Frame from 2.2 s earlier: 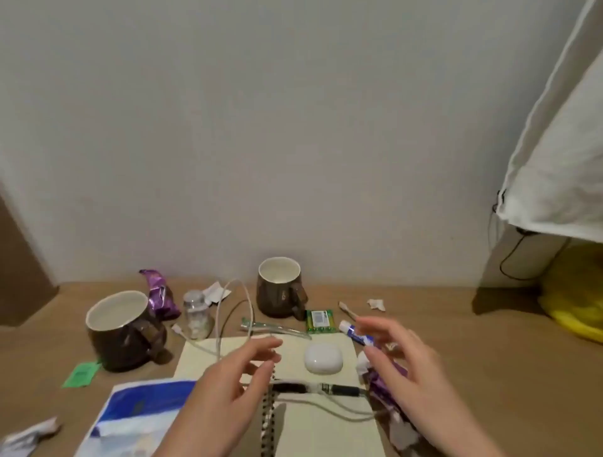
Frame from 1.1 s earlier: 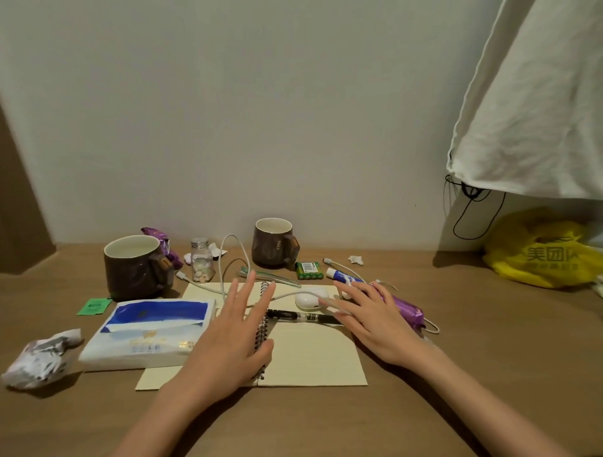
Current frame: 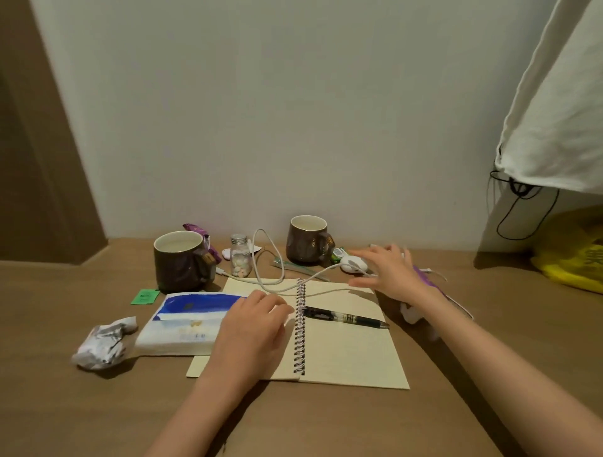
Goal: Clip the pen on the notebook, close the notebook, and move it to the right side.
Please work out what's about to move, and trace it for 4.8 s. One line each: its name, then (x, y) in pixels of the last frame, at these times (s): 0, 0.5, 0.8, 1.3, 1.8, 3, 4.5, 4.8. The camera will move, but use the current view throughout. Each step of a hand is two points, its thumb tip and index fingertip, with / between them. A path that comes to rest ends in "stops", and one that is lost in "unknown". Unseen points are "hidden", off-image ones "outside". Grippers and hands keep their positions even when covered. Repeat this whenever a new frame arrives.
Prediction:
spiral notebook with brown cover: (300, 330) (300, 330) (298, 330) (322, 374) (323, 385) (328, 390) (328, 395) (328, 396)
black pen: (345, 318) (348, 320) (352, 322) (382, 358) (369, 366) (352, 324) (340, 334) (340, 342)
blue and white tissue pack: (188, 323) (150, 317) stops
left hand: (285, 333)/(292, 318) (218, 321)/(230, 294) (226, 312)/(233, 290) (296, 321)/(301, 300) (308, 322)/(311, 307) (329, 307)/(332, 311) (320, 307)/(323, 318) (319, 304)/(320, 317)
right hand: (348, 278)/(348, 250) (301, 318)/(292, 306) (302, 325)/(290, 312) (327, 371)/(309, 350) (355, 366)/(345, 351) (334, 310)/(336, 297) (325, 331)/(336, 313) (323, 338)/(337, 323)

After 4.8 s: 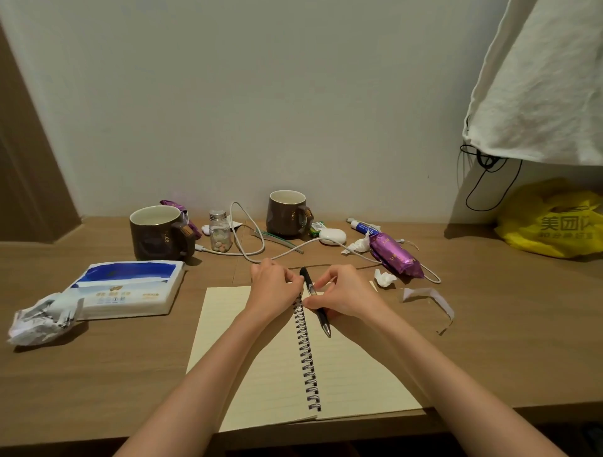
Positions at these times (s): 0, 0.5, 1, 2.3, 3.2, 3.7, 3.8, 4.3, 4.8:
spiral notebook with brown cover: (306, 353) (306, 350) (304, 346) (308, 361) (335, 337) (333, 341) (335, 342) (379, 285) (480, 263)
black pen: (316, 302) (313, 310) (308, 315) (311, 335) hidden hidden hidden hidden hidden
left hand: (298, 272)/(299, 284) (295, 268)/(297, 278) (288, 275)/(294, 259) (247, 325)/(259, 294) (376, 368)/(367, 334) (328, 318)/(310, 281) (330, 316)/(310, 277) (369, 244)/(357, 202) (419, 264)/(409, 236)
right hand: (301, 301)/(315, 288) (303, 312)/(313, 298) (303, 306)/(307, 292) (363, 312)/(346, 304) (373, 317)/(365, 292) (356, 330)/(354, 301) (356, 331)/(351, 302) (407, 286)/(411, 248) (510, 249)/(515, 238)

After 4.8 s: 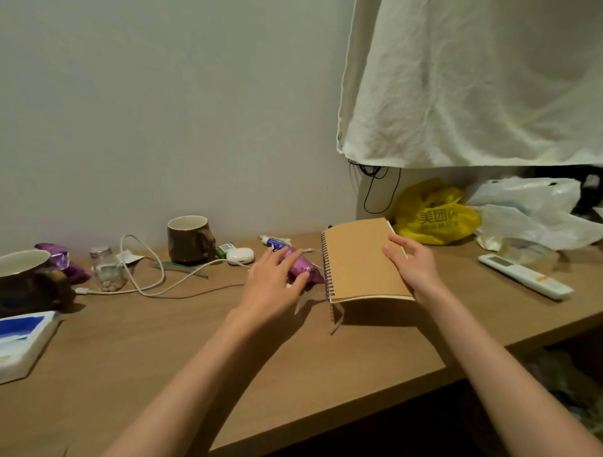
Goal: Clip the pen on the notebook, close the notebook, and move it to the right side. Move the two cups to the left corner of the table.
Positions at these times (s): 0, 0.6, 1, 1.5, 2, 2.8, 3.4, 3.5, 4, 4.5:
spiral notebook with brown cover: (366, 261) (368, 266) (374, 259) (375, 246) (374, 240) (294, 235) stops
dark brown mug: (26, 283) (26, 283) (26, 283) (26, 283) (26, 283) (26, 283) (35, 282) (38, 282) (12, 275) outside
left hand: (307, 271)/(300, 245) (316, 289)/(309, 258) (314, 287)/(309, 256) (312, 286)/(309, 257) (310, 286)/(307, 257) (57, 317)/(54, 295) (9, 339)/(5, 324) (9, 338)/(8, 322) outside outside
right hand: (384, 245)/(389, 234) (384, 253)/(389, 251) (340, 278)/(345, 263) (353, 258)/(353, 246) (352, 254)/(350, 246) (189, 284)/(180, 275) (37, 279)/(55, 274) (35, 276)/(52, 281) (17, 255)/(16, 275) outside

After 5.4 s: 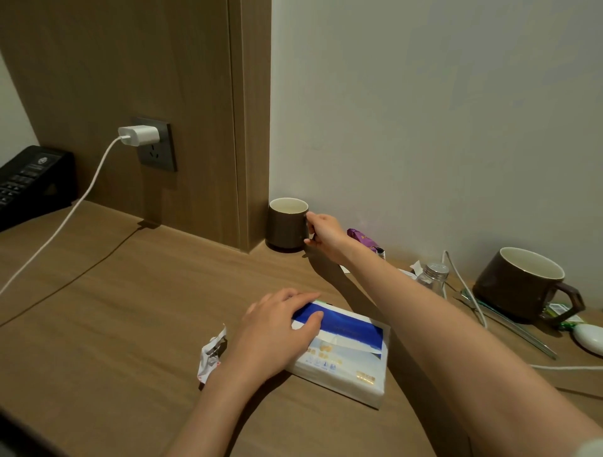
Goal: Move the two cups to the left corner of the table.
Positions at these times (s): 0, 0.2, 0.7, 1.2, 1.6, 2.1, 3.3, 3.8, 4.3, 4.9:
dark brown mug: (521, 285) (521, 285) (521, 285) (521, 285) (527, 284) (535, 265) (283, 254) (272, 248) stops
left hand: (321, 309)/(321, 283) (323, 308)/(322, 283) (364, 283)/(365, 252) (524, 269)/(509, 231) (545, 286)/(522, 251) (547, 275)/(516, 227) (278, 259)/(262, 226) (268, 252)/(250, 222) (282, 259)/(253, 219) (281, 259)/(253, 218)
right hand: (308, 216)/(307, 226) (310, 217)/(306, 225) (427, 223)/(415, 212) (579, 286)/(579, 277) (568, 287)/(552, 299) (581, 268)/(579, 288) (311, 245)/(316, 260) (297, 238)/(292, 255) (316, 219)/(314, 210) (308, 214)/(309, 215)

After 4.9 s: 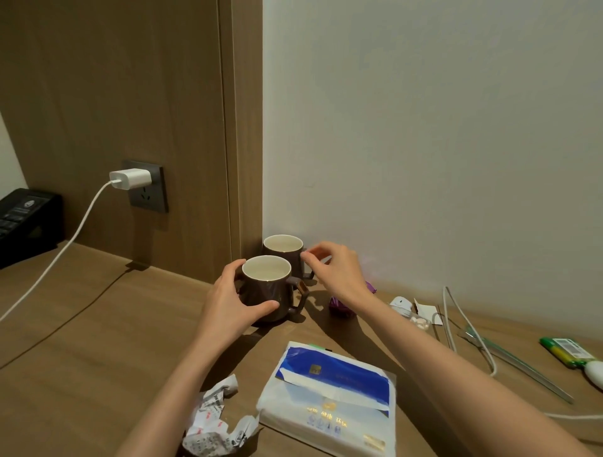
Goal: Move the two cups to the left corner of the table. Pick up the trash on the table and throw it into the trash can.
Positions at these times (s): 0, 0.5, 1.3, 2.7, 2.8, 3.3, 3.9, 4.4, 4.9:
crumpled white paper: (217, 422) (217, 422) (217, 422) (265, 423) (267, 424) (266, 420) outside outside outside
crumpled purple wrapper: (347, 302) (347, 302) (347, 302) (350, 302) (345, 298) (340, 297) (345, 371) hidden outside
left hand: (276, 301)/(247, 258) (266, 302)/(238, 258) (254, 291)/(243, 253) (289, 425)/(280, 375) (289, 424)/(284, 387) (286, 413)/(273, 409) outside outside outside
right hand: (303, 252)/(304, 253) (293, 284)/(292, 272) (327, 307)/(314, 294) (351, 317)/(348, 292) (339, 313)/(340, 283) (343, 310)/(333, 298) (390, 452)/(369, 404) unknown

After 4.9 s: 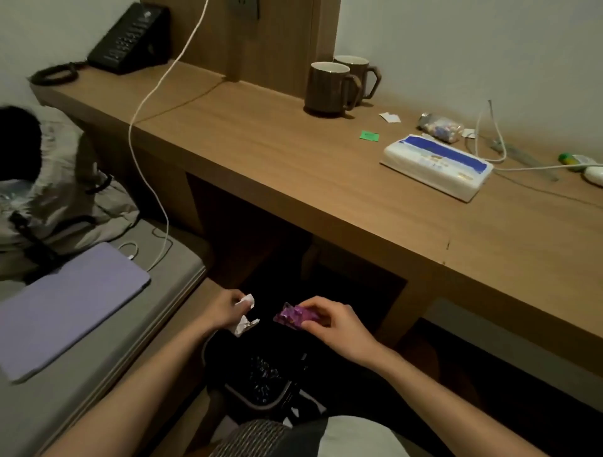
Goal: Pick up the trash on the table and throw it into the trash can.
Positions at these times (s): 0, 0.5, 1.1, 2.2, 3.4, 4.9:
crumpled white paper: (244, 316) (257, 369) (257, 369) hidden hidden hidden
crumpled purple wrapper: (296, 316) (274, 355) (274, 355) hidden hidden hidden
small green paper tag: (369, 137) (369, 137) (369, 137) (369, 137) (370, 142) (344, 207)
small white paper scrap: (390, 118) (390, 118) (390, 118) (390, 118) (387, 113) (403, 138)
left hand: (252, 296)/(249, 310) (256, 322)/(253, 309) (314, 206)/(327, 179) (376, 135)/(372, 112) (384, 135)/(365, 123) (350, 240)/(353, 190)
right hand: (302, 321)/(295, 309) (289, 326)/(287, 312) (385, 238)/(365, 210) (452, 147)/(442, 138) (388, 116)/(385, 106) (411, 144)/(403, 126)

